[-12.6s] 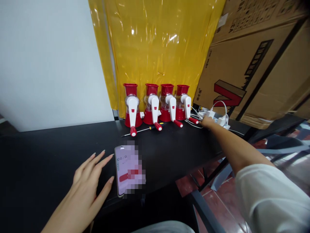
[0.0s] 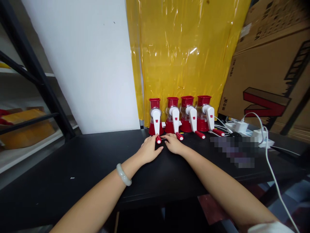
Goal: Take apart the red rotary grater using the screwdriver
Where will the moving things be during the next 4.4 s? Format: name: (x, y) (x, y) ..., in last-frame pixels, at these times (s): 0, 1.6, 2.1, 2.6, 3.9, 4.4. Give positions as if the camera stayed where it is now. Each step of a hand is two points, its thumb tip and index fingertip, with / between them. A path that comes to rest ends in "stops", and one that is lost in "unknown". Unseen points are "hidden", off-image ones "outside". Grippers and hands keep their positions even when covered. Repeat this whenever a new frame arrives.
red grater base with clear housing: (155, 125) (157, 123) (156, 124) (147, 133) (150, 141) (150, 141)
white crank handle with red grip: (156, 124) (157, 124) (152, 124) (131, 140) (132, 149) (135, 132)
red food pusher: (155, 103) (155, 102) (154, 103) (146, 107) (151, 114) (150, 113)
metal grating drum: hidden hidden hidden (146, 120) (154, 128) (154, 127)
yellow and black screwdriver: hidden (168, 145) (170, 145) hidden (177, 137) (177, 137)
left hand: (162, 147)/(159, 135) (160, 121)/(156, 121) (158, 119)/(154, 119) (141, 130)/(141, 129) (140, 138)/(142, 137) (141, 137)/(139, 131)
right hand: (166, 141)/(161, 136) (172, 141)/(169, 142) (173, 141)/(170, 142) unknown

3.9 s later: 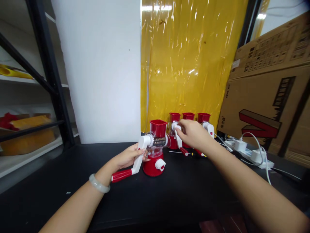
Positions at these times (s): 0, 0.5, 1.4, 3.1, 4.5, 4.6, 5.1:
red grater base with clear housing: (155, 155) (154, 155) (137, 148) (134, 146) (155, 154) stops
white crank handle with red grip: (137, 162) (140, 145) (118, 143) (114, 145) (133, 153) stops
red food pusher: (158, 128) (156, 127) (154, 130) (147, 138) (148, 136) stops
metal grating drum: (159, 142) (159, 141) (140, 135) (136, 136) (155, 142) stops
left hand: (146, 151)/(146, 150) (146, 150)/(144, 143) (128, 133)/(125, 135) (125, 132)/(123, 136) (143, 138)/(143, 138) stops
right hand: (176, 130)/(178, 129) (149, 125)/(157, 116) (151, 129)/(156, 127) (145, 140)/(145, 139) (158, 150)/(156, 144) stops

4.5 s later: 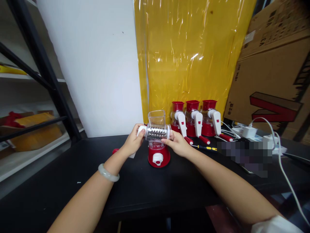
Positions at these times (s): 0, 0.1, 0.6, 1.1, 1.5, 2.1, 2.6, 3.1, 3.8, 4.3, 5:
red grater base with clear housing: (158, 145) (158, 146) (159, 146) (159, 145) (159, 147) (156, 148) (155, 147) (157, 145) (173, 129) (162, 143) (159, 142)
white crank handle with red grip: (135, 144) (135, 146) (134, 146) (136, 144) (135, 145) (134, 147) (135, 146) (138, 144) (100, 134) (136, 151) (135, 149)
metal grating drum: (157, 133) (158, 133) (159, 133) (158, 132) (158, 133) (157, 133) (156, 133) (158, 132) (180, 118) (162, 129) (165, 131)
left hand: (145, 130)/(145, 129) (145, 129)/(145, 129) (145, 129)/(146, 129) (145, 128)/(145, 128) (144, 128)/(145, 129) (148, 124)/(145, 128) (145, 124)/(144, 127) (145, 123)/(148, 121) (103, 113)/(109, 117) (150, 145)/(144, 137) (146, 145)/(149, 136)
right hand: (160, 141)/(158, 135) (161, 140)/(159, 134) (161, 140)/(159, 134) (161, 139)/(159, 133) (160, 139)/(159, 135) (161, 141)/(158, 135) (160, 141)/(159, 136) (161, 140)/(160, 135) (182, 127)/(181, 123) (164, 135)/(163, 131) (168, 134)/(166, 132)

